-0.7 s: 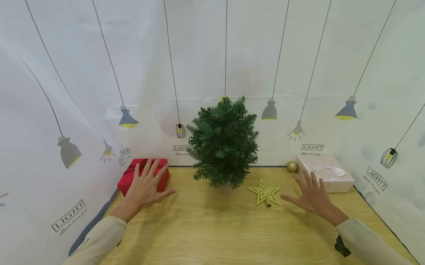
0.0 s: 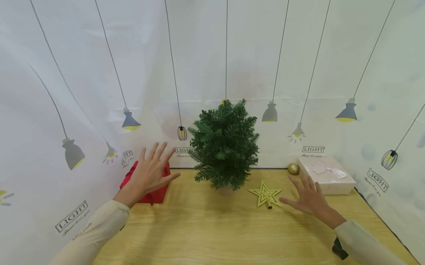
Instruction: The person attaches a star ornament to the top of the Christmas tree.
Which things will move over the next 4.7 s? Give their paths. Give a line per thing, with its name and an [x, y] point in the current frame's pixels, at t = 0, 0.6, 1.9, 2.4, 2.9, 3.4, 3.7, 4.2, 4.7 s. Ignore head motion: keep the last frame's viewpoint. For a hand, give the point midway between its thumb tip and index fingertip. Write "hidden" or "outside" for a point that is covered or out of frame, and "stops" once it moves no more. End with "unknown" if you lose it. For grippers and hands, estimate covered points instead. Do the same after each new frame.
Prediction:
left hand: [180, 160] [186, 145] [200, 120] [203, 117] [208, 114] [212, 117] stops
right hand: [283, 185] [276, 187] [271, 192] [272, 191] [271, 192] [271, 192] [272, 190] [272, 191] [275, 187]

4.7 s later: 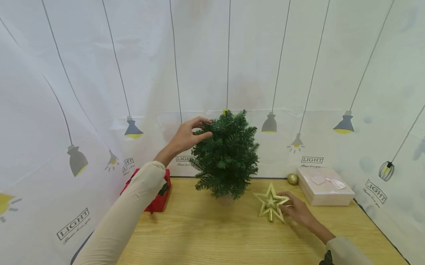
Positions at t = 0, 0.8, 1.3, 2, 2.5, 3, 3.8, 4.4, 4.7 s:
gold star tree topper: [271, 202] [277, 183] [282, 170] [281, 154] [280, 145] [278, 137] [278, 126] [272, 115] [267, 108]
right hand: [275, 196] [281, 180] [286, 168] [287, 153] [285, 144] [284, 136] [284, 126] [279, 115] [274, 108]

